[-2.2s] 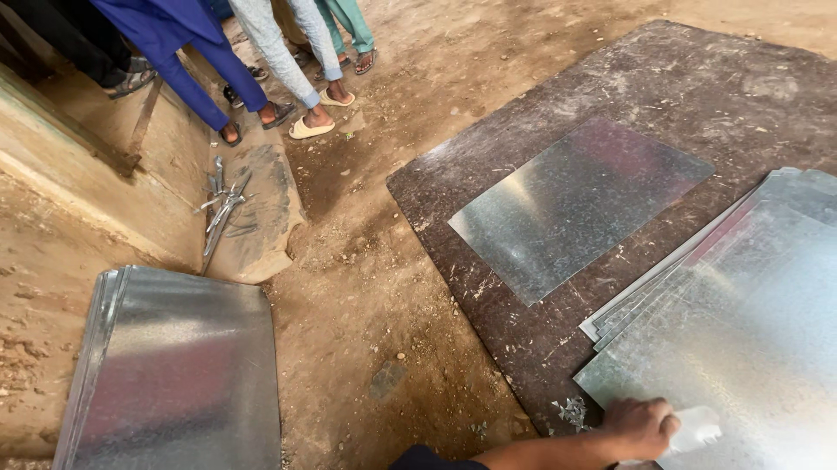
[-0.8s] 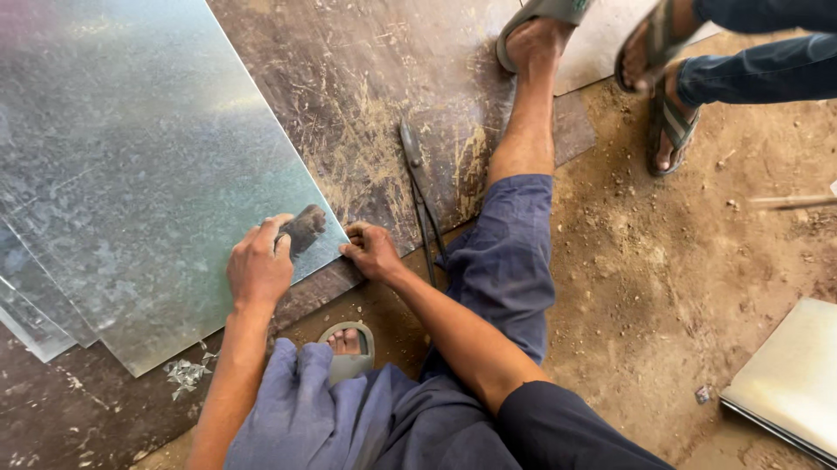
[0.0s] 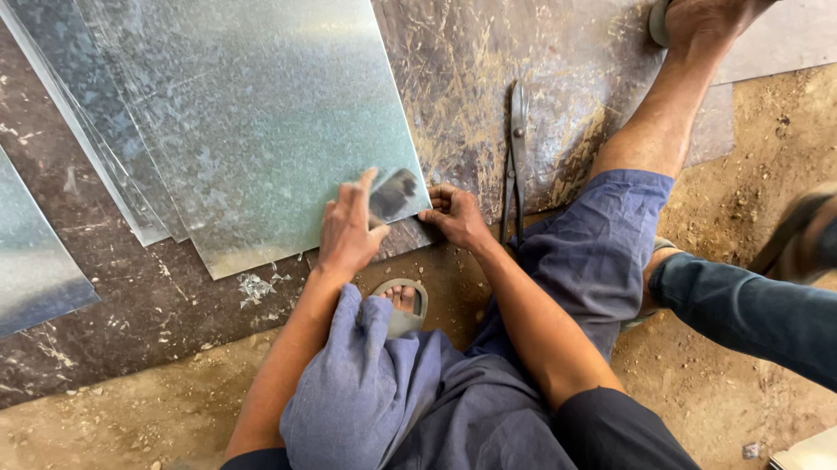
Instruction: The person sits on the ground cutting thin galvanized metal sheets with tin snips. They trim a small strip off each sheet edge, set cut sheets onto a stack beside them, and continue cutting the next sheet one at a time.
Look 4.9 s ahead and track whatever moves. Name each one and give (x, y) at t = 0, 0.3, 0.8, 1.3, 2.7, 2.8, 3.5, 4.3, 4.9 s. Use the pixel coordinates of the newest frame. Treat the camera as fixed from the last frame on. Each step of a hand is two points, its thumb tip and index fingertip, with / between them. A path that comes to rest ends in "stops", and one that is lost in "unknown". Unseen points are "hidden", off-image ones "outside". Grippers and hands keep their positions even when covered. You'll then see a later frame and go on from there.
small notched metal template: (391, 196) (339, 195) (370, 200) (389, 202) (389, 196) (390, 196) (377, 215) (373, 216) (365, 175)
long-handled tin snips: (515, 159) (515, 159) (515, 159) (515, 159) (515, 159) (515, 159) (515, 159) (488, 186) (442, 237)
galvanized metal sheet: (255, 111) (251, 112) (259, 107) (271, 112) (239, 126) (235, 117) (255, 102) (243, 109) (224, 80)
left hand: (381, 229)/(368, 179) (331, 200)/(337, 198) (377, 227)/(378, 197) (395, 229)/(397, 208) (396, 215)/(399, 204) (396, 213)/(398, 205) (397, 217)/(400, 208) (392, 215)/(397, 204) (385, 172)/(392, 161)
right hand: (413, 211)/(414, 194) (414, 212)/(414, 194) (414, 212)/(412, 192) (414, 210)/(414, 194) (410, 197)/(414, 197) (412, 191)/(415, 196) (422, 209)/(427, 213) (469, 238)/(464, 250) (449, 298)/(438, 305)

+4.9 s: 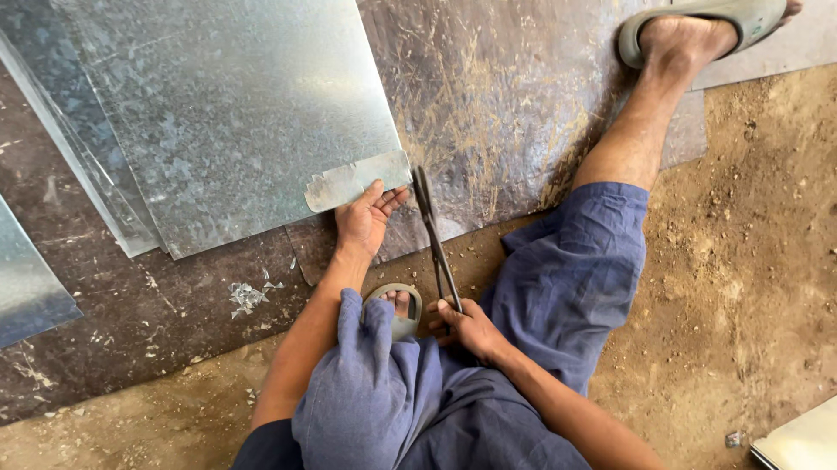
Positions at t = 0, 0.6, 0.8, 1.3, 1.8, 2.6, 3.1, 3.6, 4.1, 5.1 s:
small notched metal template: (357, 181) (354, 179) (356, 178) (355, 177) (341, 174) (333, 172) (200, 207) (189, 220) (184, 220) (199, 222)
long-handled tin snips: (434, 242) (428, 230) (426, 230) (424, 224) (426, 227) (434, 245) (450, 242) (390, 239) (380, 234) (388, 266)
galvanized metal sheet: (229, 91) (233, 95) (235, 92) (227, 85) (232, 97) (233, 89) (219, 98) (230, 124) (232, 131) (231, 124)
left hand: (377, 179)/(383, 167) (380, 179)/(384, 168) (379, 180)/(383, 168) (377, 180)/(384, 170) (347, 165)/(379, 164) (365, 169)/(371, 161) (264, 210)/(250, 203) (258, 220)/(273, 231) (259, 221)/(273, 228) (257, 219)/(270, 234)
right hand: (442, 303)/(430, 309) (434, 287)/(435, 299) (432, 285)/(442, 306) (427, 271)/(438, 291) (430, 272)/(423, 281) (447, 289)/(434, 303) (477, 270)/(468, 258) (434, 248)/(443, 241) (429, 241)/(433, 229) (440, 292)/(448, 288)

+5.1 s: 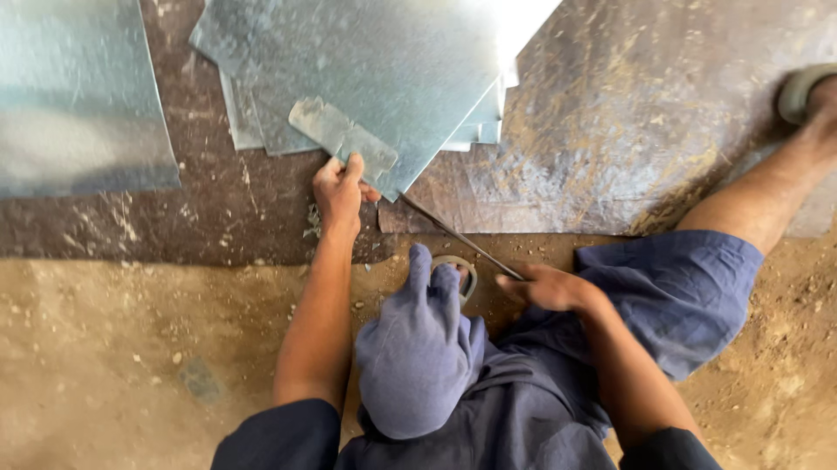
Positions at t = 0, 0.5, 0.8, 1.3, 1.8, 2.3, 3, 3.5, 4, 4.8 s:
small notched metal template: (343, 137) (413, 158) (434, 163) (429, 158) (429, 160) (429, 162) (489, 205) (544, 224) (478, 202) (548, 163)
long-handled tin snips: (464, 240) (599, 172) stops
galvanized metal sheet: (366, 55) (406, 30) (414, 36) (406, 45) (415, 31) (427, 18) (451, 24) outside (398, 33) (402, 21)
left hand: (357, 154)/(362, 173) (399, 157)/(401, 158) (419, 160)/(417, 167) (421, 164)/(423, 161) (421, 164)/(422, 160) (414, 152)/(420, 161) (445, 200)/(438, 193) (446, 131)/(445, 110) (447, 200)/(448, 190) (482, 179)/(487, 159)
right hand: (501, 282)/(505, 281) (519, 206)/(512, 198) (477, 196)/(469, 202) (479, 194)/(475, 196) (534, 191)/(537, 190) (556, 178)/(555, 177) (509, 168)/(506, 161) (562, 234)/(576, 120) (500, 163)/(496, 169) (500, 188)/(507, 163)

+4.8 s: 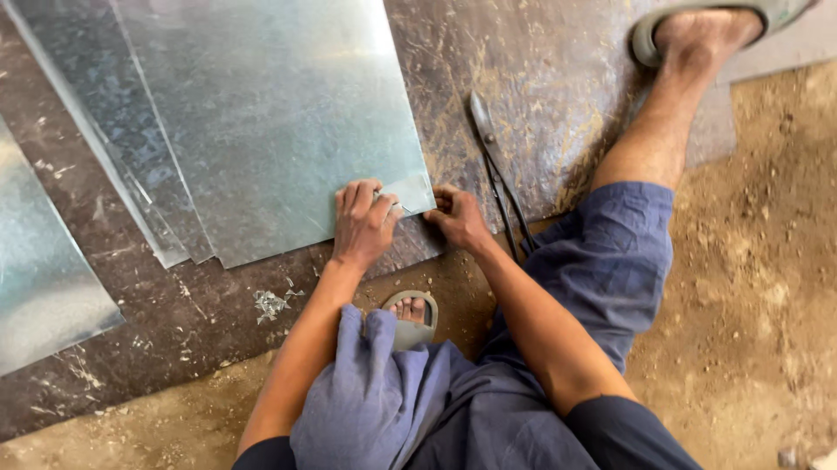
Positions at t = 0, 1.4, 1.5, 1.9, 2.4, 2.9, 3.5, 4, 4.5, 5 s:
small notched metal template: (396, 195) (398, 203) (388, 206) (385, 210) (378, 212) (390, 197) (388, 195) (388, 195) (347, 194) (226, 260)
long-handled tin snips: (497, 170) (497, 170) (497, 170) (497, 170) (478, 187) (460, 253) (455, 246) (456, 245) (482, 248) (445, 245)
galvanized metal sheet: (275, 104) (275, 108) (271, 105) (268, 118) (272, 122) (271, 115) (273, 125) (272, 122) (264, 128) (236, 181)
left hand: (399, 212)/(394, 193) (416, 236)/(408, 221) (432, 246)/(425, 241) (403, 210)/(402, 200) (404, 210)/(400, 199) (412, 197)/(417, 190) (412, 197)/(417, 193) (412, 197)/(417, 193) (367, 200)/(394, 196) (283, 255)/(285, 257)
right hand: (424, 212)/(421, 188) (423, 201)/(425, 203) (424, 202)/(428, 206) (447, 205)/(455, 200) (489, 236)/(488, 236) (465, 310)/(454, 316) (458, 300)/(460, 313) (460, 300)/(477, 326) (479, 298)/(473, 296) (484, 254)/(488, 245)

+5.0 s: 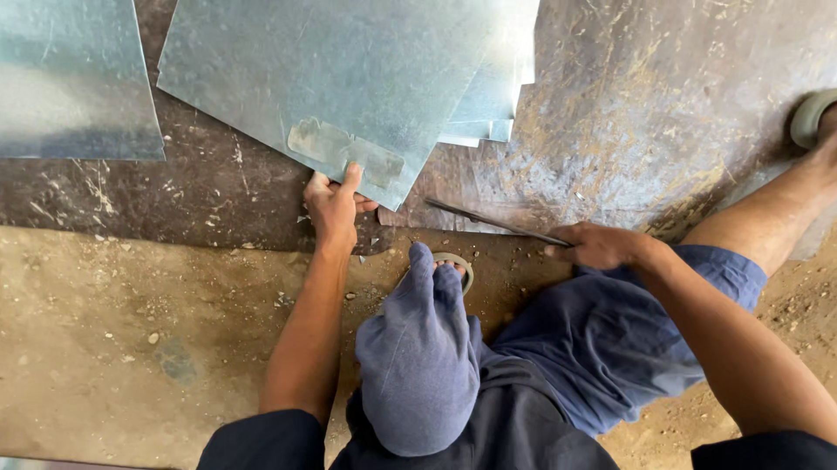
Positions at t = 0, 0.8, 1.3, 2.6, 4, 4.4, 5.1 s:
small notched metal template: (345, 153) (344, 151) (344, 151) (421, 154) (402, 205) (415, 197) (415, 197)
long-handled tin snips: (510, 227) (468, 210) (462, 200) (635, 176) stops
galvanized metal sheet: (340, 63) (331, 68) (337, 70) (447, 30) (445, 25) (480, 23) outside
left hand: (353, 165)/(351, 167) (355, 165)/(356, 165) (354, 167)/(354, 164) (431, 168)/(432, 180) (397, 216)/(411, 233) (358, 149)/(374, 156) (295, 153)/(288, 170)
right hand: (544, 253)/(545, 245) (507, 230)/(510, 221) (507, 209)/(541, 212) (495, 192)/(485, 195) (497, 172)/(491, 176) (529, 176)/(525, 179) (444, 242)/(439, 250)

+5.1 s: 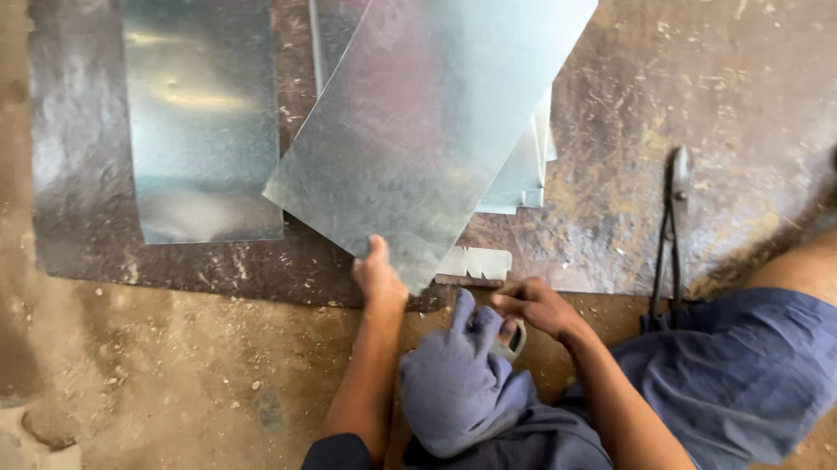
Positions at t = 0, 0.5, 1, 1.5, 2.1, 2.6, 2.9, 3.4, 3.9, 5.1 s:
small notched metal template: (467, 262) (467, 262) (467, 262) (467, 262) (455, 266) (515, 233) (512, 239) (510, 240) (511, 240) (494, 245)
galvanized metal sheet: (425, 117) (189, 104) (165, 117) (308, 181) stops
galvanized metal sheet: (417, 84) (417, 84) (417, 84) (417, 84) (468, 93) (460, 123) (466, 128) (465, 135) (466, 136) (472, 133)
left hand: (373, 233)/(369, 248) (222, 228)/(227, 250) (190, 230)/(192, 257) (234, 221)/(201, 236) (480, 280)/(480, 264) (511, 237)/(524, 216) (506, 256)/(516, 242) (503, 259)/(511, 250) (506, 257)/(512, 249) (514, 250)/(514, 238)
right hand: (495, 300)/(493, 309) (592, 288)/(583, 289) (620, 286)/(617, 284) (560, 206)/(559, 190) (527, 187)/(528, 190) (531, 258)/(540, 235) (530, 257)/(538, 237) (532, 259)/(538, 239) (531, 258)/(538, 238) (545, 253)/(550, 246)

